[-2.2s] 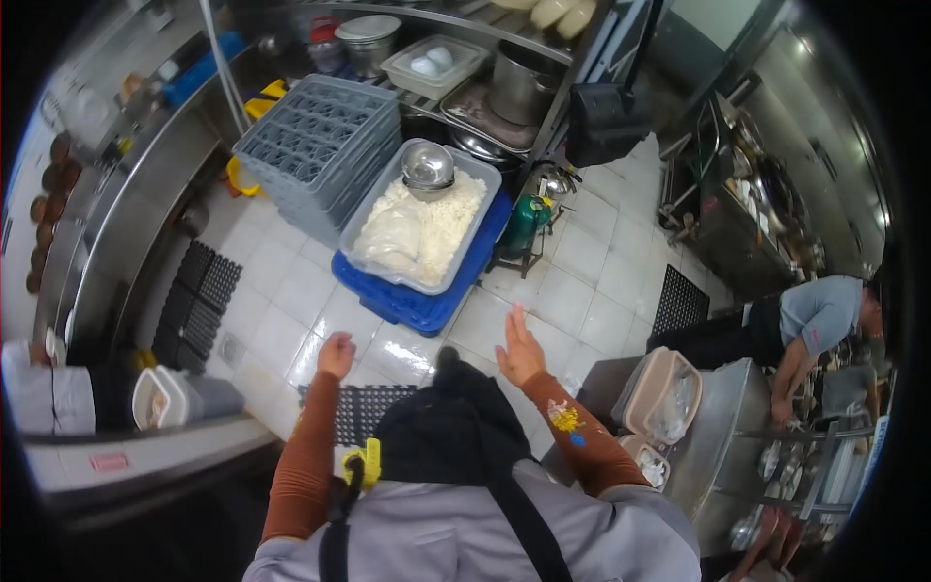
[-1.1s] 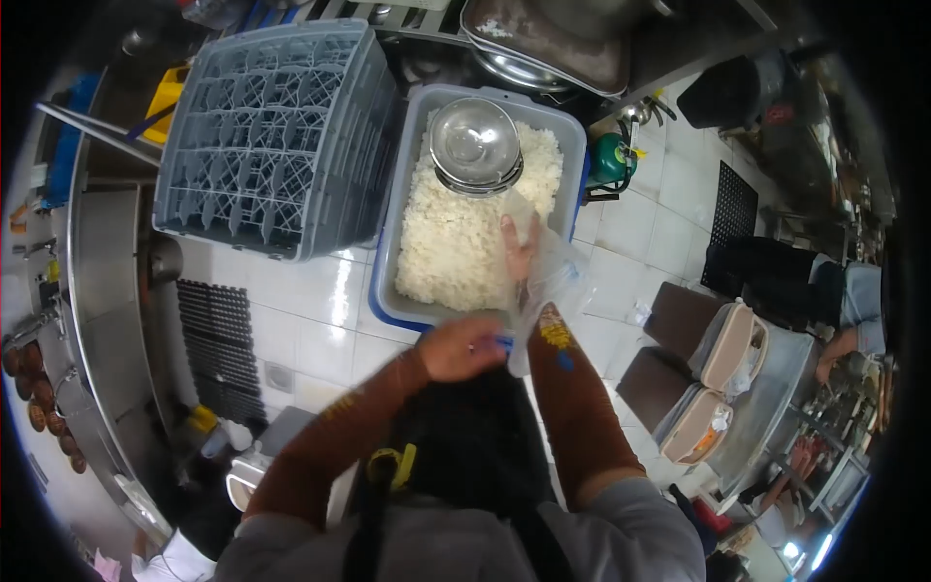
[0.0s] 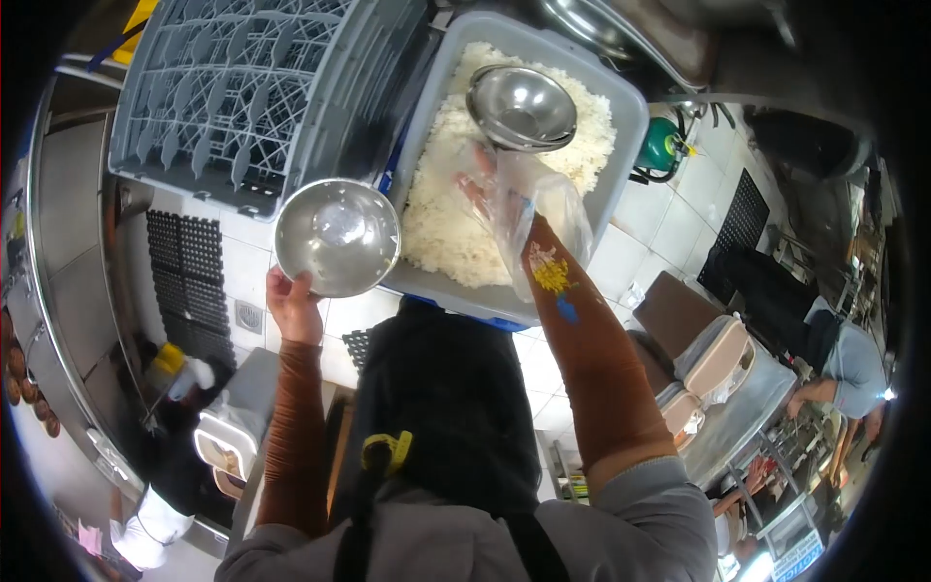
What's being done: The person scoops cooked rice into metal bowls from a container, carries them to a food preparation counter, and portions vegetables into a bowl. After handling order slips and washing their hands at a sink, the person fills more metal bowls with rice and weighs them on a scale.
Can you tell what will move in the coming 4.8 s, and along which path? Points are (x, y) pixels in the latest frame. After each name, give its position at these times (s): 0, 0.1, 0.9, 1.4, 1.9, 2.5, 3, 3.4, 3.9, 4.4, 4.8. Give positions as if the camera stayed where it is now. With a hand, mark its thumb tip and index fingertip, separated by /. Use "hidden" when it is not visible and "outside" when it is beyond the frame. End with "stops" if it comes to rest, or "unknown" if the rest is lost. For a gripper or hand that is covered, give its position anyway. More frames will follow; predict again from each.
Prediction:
clear plastic bag: (524, 204) (478, 192) (457, 304) (526, 331) (579, 284) (543, 306) (502, 321) (548, 314) (548, 304) (612, 167) (586, 239)
medium steel bowl: (337, 237) (334, 247) (348, 277) (412, 265) (441, 235) (440, 247) (440, 250) (439, 260) (440, 247) stops
gray plastic tub of rice: (509, 167) (509, 167) (509, 167) (509, 167) (509, 167) (509, 167) (509, 167) (509, 167) (509, 167) (509, 167) (507, 212)
left hand: (304, 274)/(295, 264) (303, 284)/(294, 272) (319, 313)/(307, 300) (377, 303)/(359, 278) (398, 265)/(396, 247) (396, 266)/(393, 250) (395, 269)/(390, 248) (397, 290)/(387, 250) (399, 277)/(391, 239) stops
right hand: (471, 175)/(481, 149) (443, 174)/(452, 147) (416, 279)/(422, 273) (459, 277)/(464, 253) (541, 241)/(541, 234) (519, 266)/(524, 254) (489, 266)/(508, 268) (532, 277)/(527, 274) (558, 271)/(544, 253) (568, 147)/(579, 135) (551, 210)/(562, 194)

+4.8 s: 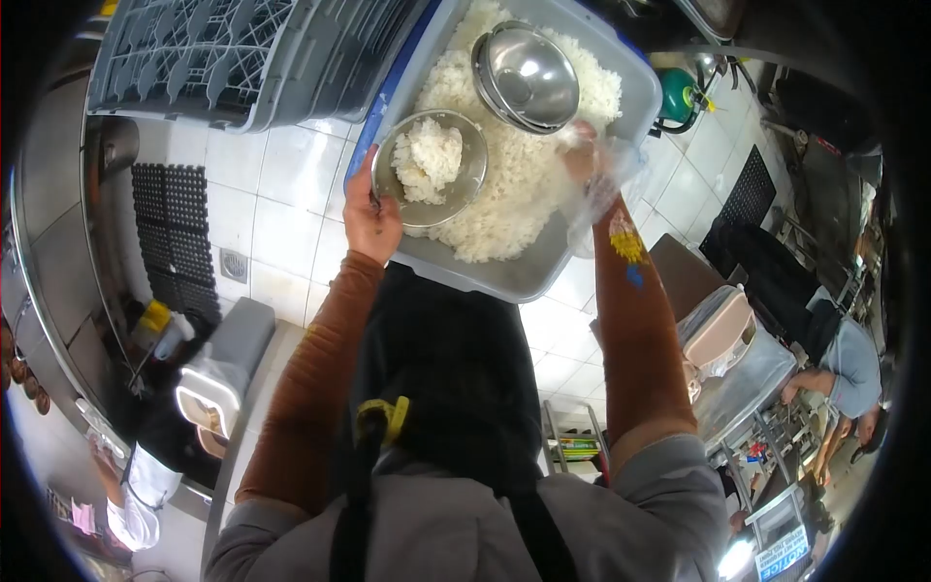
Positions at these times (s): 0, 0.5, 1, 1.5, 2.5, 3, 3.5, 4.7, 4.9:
clear plastic bag: (596, 175) (486, 253) (574, 222) (495, 227) (576, 266) (516, 290) (588, 329) (537, 363) (582, 376)
medium steel bowl: (429, 169) (455, 169) (411, 164) (397, 170) (418, 208) (483, 210) (576, 301) (431, 285) (407, 263)
left hand: (384, 194)/(377, 154) (406, 202)/(403, 154) (364, 188)/(359, 145) (350, 197)/(341, 157) (360, 229)/(361, 178) (420, 254)/(418, 190) (494, 330)/(512, 267) (357, 312)/(359, 235) (337, 300)/(333, 225)
right hand: (559, 141)/(570, 126) (448, 227)/(457, 195) (539, 213)/(543, 194) (461, 215)/(464, 196) (559, 235)/(565, 216) (471, 253)/(489, 204) (534, 324)/(536, 286) (478, 330)/(491, 271) (568, 339)/(619, 297)

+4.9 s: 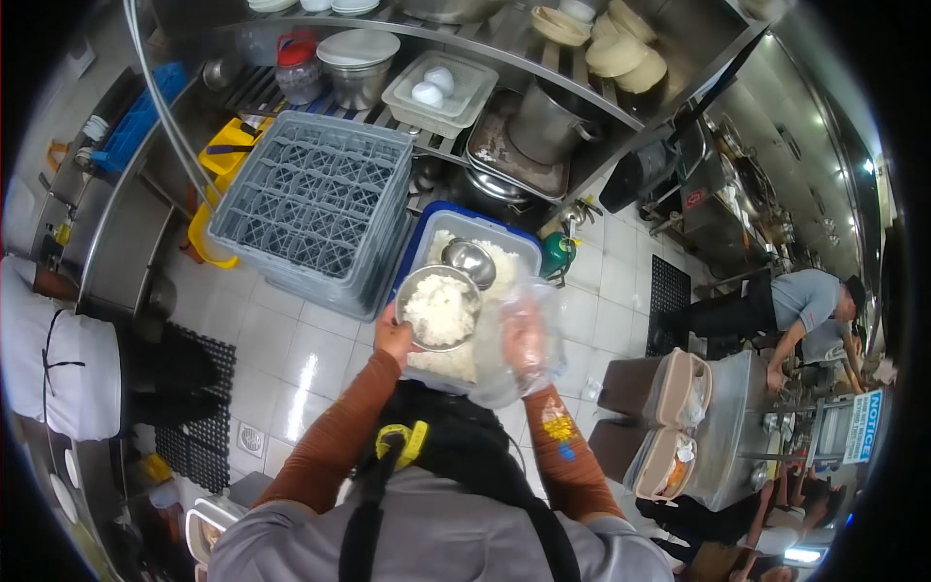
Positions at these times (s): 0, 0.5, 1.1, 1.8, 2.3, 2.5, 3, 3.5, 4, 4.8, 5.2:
clear plastic bag: (519, 338) (463, 341) (484, 344) hidden hidden hidden hidden hidden hidden hidden hidden
medium steel bowl: (438, 307) (434, 322) (407, 317) (576, 404) (681, 519) (694, 527) (727, 497) (746, 495) (757, 502) (766, 510) (762, 542)
left hand: (410, 326)/(409, 298) (397, 338)/(396, 308) (368, 336)/(364, 309) (486, 374)/(491, 361) (642, 478)/(643, 473) (665, 488)/(666, 485) (703, 469)/(704, 466) (728, 470)/(727, 469) (742, 486)/(741, 484) (746, 498)/(746, 496) (743, 534)/(742, 533)
right hand: (502, 316)/(513, 295) (434, 326)/(440, 306) (487, 364)/(485, 350) (550, 489)/(551, 485) (517, 580)/(517, 577) (501, 581)/(500, 579) (553, 557)/(550, 554) (570, 539)/(566, 537) (582, 563)/(579, 561) (688, 568)/(685, 567) (707, 572)/(703, 571)

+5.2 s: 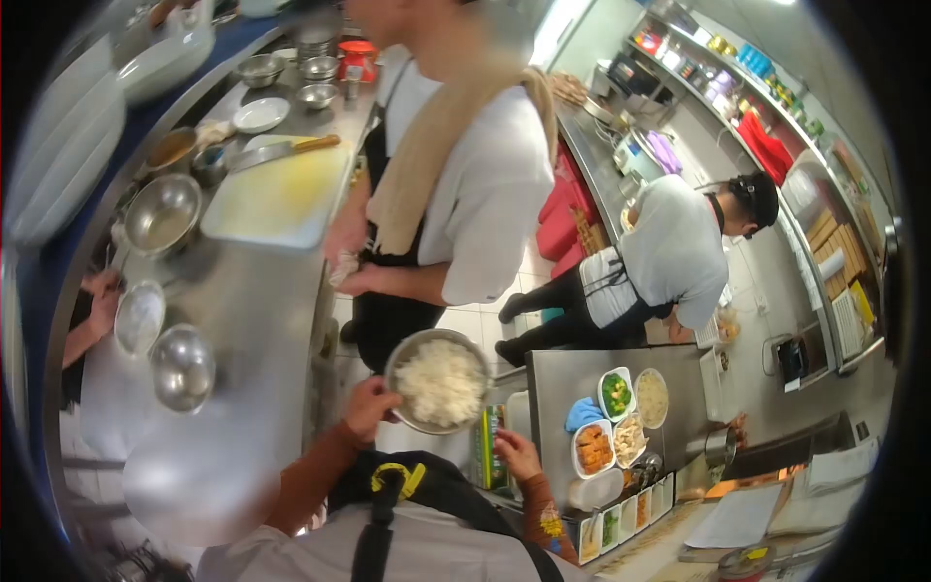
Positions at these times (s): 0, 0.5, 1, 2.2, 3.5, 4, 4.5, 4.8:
medium steel bowl: (438, 381) (548, 295) (534, 242) (510, 174) (326, 150) stops
left hand: (400, 396)/(398, 391) (525, 297)/(522, 297) (517, 240)/(513, 241) (502, 175)/(499, 176) (345, 147)/(340, 155) unknown
right hand: (497, 443)/(495, 436) (552, 360)/(549, 356) (551, 334)/(553, 335) (544, 257)/(542, 260) (518, 201)/(519, 204) unknown

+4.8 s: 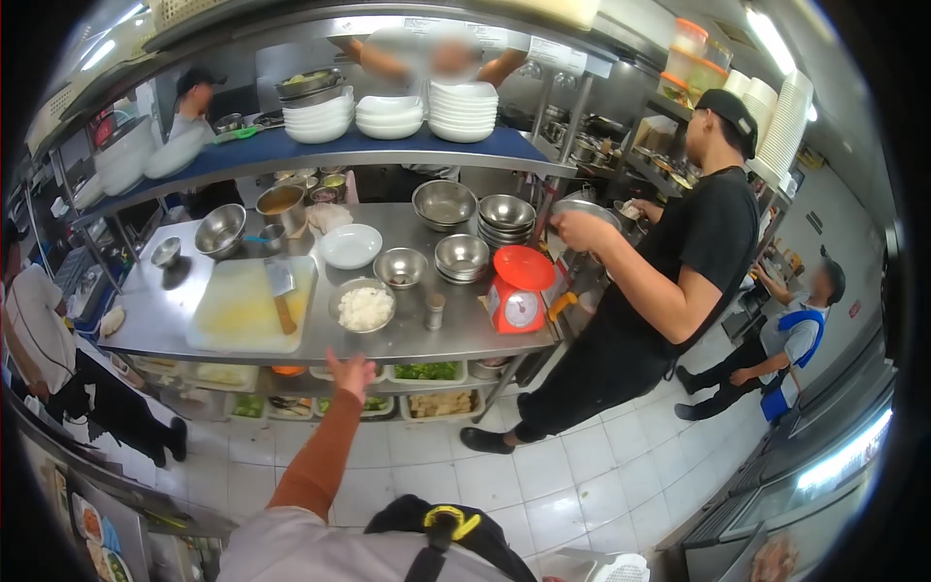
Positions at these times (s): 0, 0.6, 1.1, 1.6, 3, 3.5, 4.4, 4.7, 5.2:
small steel bowl: (461, 255) (461, 255) (461, 255) (461, 255) (487, 342) (525, 479) (509, 493) (504, 493) (496, 480)
left hand: (361, 357)/(334, 351) (362, 342)/(349, 336) (380, 288)/(378, 285) (375, 260)/(372, 258) (360, 364)/(362, 361) (464, 388)/(463, 380) (474, 358)/(471, 350) (468, 366)/(465, 359) (467, 367)/(465, 361)
right hand: outside/(539, 580) (534, 574)/(539, 572) (576, 533)/(574, 533) (539, 511)/(538, 513) (517, 350)/(508, 351) (518, 498)/(526, 493) (503, 508)/(511, 505) (499, 509)/(507, 505) (492, 495)/(500, 492)

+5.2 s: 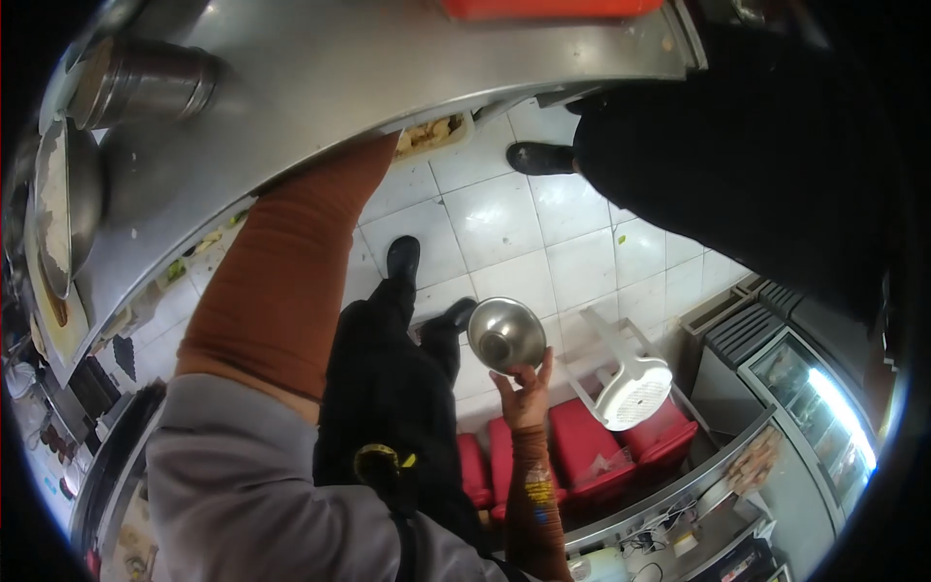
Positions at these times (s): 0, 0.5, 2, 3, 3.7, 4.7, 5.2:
small steel bowl: (506, 335) (500, 344) (431, 366) (402, 296) (313, 269) (258, 293) (216, 397)
right hand: (497, 375)/(513, 369) (490, 383)/(506, 378) (441, 420)/(451, 413) (403, 352)/(415, 341) (321, 326)/(325, 311) (266, 363)/(259, 346) (262, 469)/(244, 470)

